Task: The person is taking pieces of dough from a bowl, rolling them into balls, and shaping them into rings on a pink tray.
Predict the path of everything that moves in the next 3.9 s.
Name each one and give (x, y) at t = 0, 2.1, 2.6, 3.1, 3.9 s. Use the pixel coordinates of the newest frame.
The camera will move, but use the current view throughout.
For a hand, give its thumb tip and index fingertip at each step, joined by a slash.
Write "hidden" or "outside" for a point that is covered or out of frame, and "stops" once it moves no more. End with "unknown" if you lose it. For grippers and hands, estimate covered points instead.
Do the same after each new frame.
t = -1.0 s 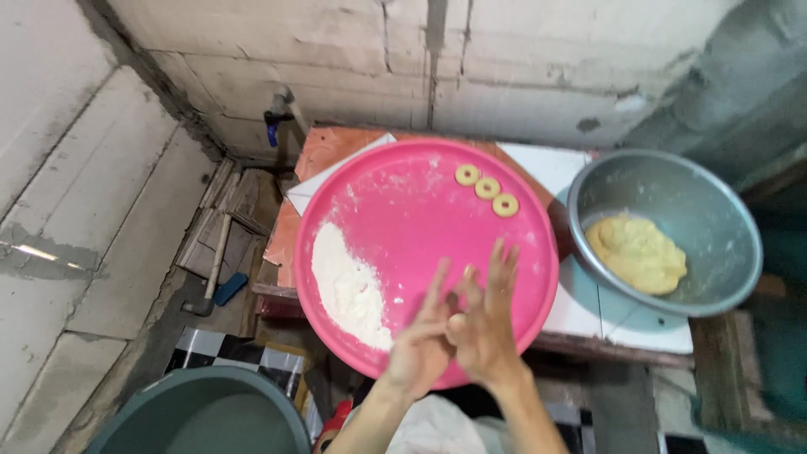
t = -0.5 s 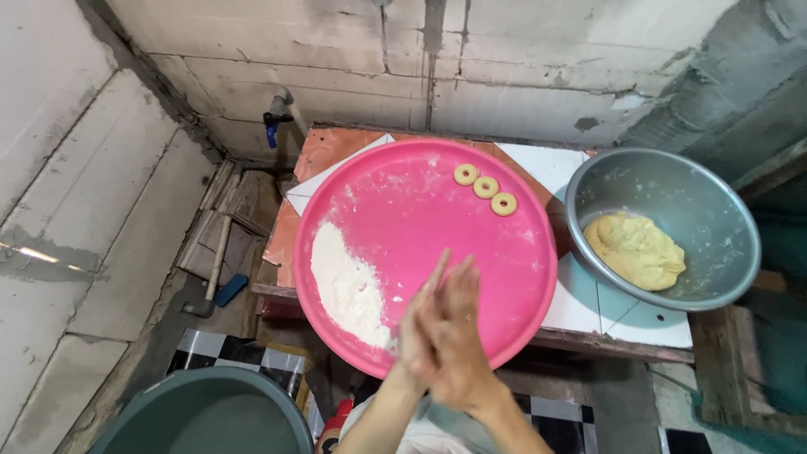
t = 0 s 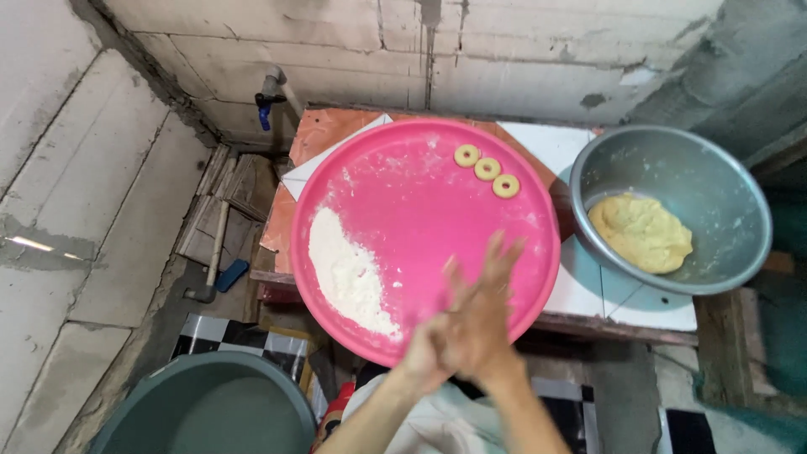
left hand: (447, 309)/(482, 271) (422, 282)/(461, 256) (436, 304)/(454, 259) (424, 301)/(440, 256) (407, 299)/(433, 246)
right hand: (437, 315)/(454, 267) (442, 304)/(451, 241) (429, 306)/(403, 271) (425, 305)/(437, 234) (426, 312)/(424, 244)

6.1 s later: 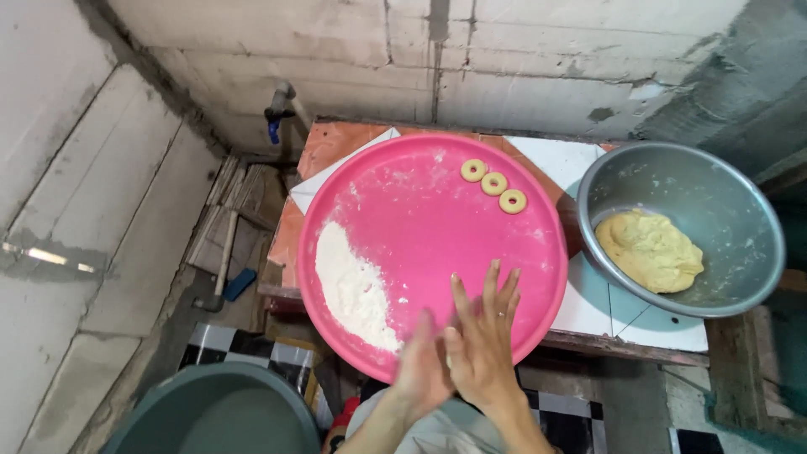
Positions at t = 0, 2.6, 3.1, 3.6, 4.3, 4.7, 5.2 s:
left hand: (421, 308)/(475, 297) (446, 313)/(442, 260) (411, 308)/(443, 263) (443, 338)/(470, 314) (446, 317)/(480, 289) (437, 328)/(471, 289) (427, 307)/(449, 257)
right hand: (447, 336)/(456, 280) (431, 348)/(456, 275) (406, 379)/(425, 330) (437, 331)/(444, 286) (441, 328)/(435, 324) (432, 316)/(439, 293) (415, 351)/(415, 300)

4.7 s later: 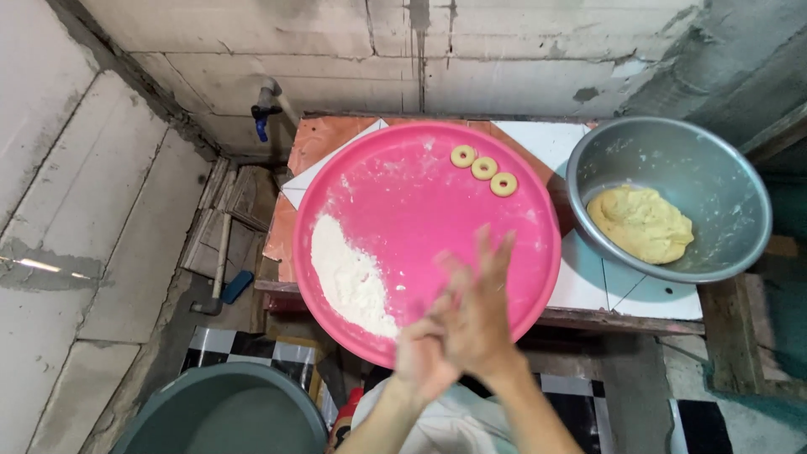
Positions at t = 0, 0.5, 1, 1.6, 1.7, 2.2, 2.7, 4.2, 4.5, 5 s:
left hand: (433, 311)/(465, 272) (422, 291)/(442, 243) (401, 310)/(432, 266) (423, 317)/(432, 265) (434, 328)/(443, 287) (433, 297)/(449, 287) (417, 292)/(436, 291) (394, 256)/(445, 233) (403, 255)/(450, 240) (402, 257)/(455, 237)
right hand: (426, 298)/(432, 276) (412, 335)/(409, 285) (411, 351)/(417, 284) (391, 361)/(388, 312) (414, 321)/(424, 272) (502, 241)/(484, 212) (508, 272)/(496, 270) (481, 262)/(494, 187) (433, 270)/(438, 207) (406, 275)/(414, 215)

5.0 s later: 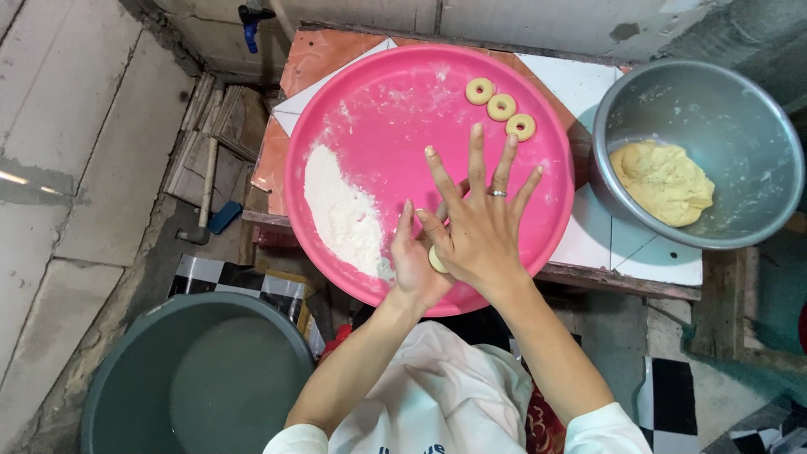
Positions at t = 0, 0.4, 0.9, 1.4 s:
small piece of yellow dough: (440, 259) (435, 265) (432, 262) (423, 244)
left hand: (412, 194)/(471, 177) (402, 204)/(448, 173) (396, 203)/(446, 177) (368, 200)/(423, 160)
right hand: (416, 213)/(430, 147) (415, 218)/(427, 152) (429, 202)/(432, 155) (425, 268)/(428, 216)

